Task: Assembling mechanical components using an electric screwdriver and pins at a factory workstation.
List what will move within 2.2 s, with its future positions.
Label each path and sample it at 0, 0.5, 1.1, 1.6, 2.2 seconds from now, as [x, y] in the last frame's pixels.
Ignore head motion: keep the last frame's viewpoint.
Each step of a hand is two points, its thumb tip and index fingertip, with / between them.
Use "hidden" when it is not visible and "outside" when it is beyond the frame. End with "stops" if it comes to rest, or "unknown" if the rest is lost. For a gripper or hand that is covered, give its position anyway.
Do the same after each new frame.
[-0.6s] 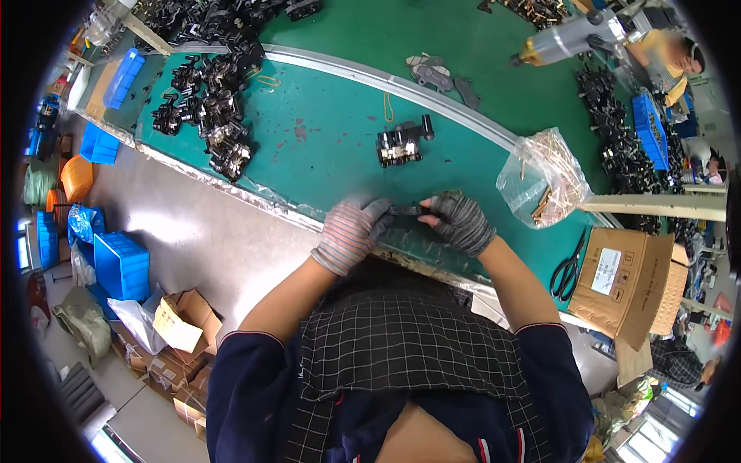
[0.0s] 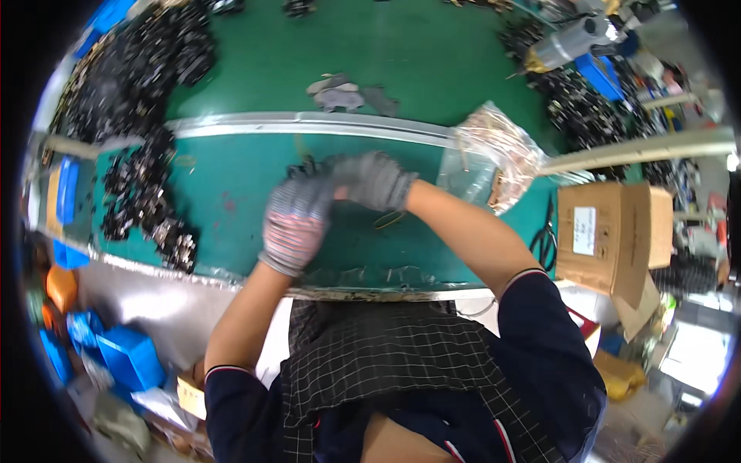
black brake caliper assembly: [308, 174] [313, 149] [339, 261] [353, 235] [350, 246]
brass pins: hidden hidden hidden [427, 201] [363, 238]
left hand: [329, 206]/[333, 181] [323, 166]/[297, 133] [361, 272]/[334, 250] [373, 245]/[352, 217] [319, 219]/[353, 214]
right hand: [334, 194]/[333, 179] [484, 173]/[489, 166] [480, 176]/[480, 169] [428, 200]/[430, 188] [374, 243]/[371, 236]

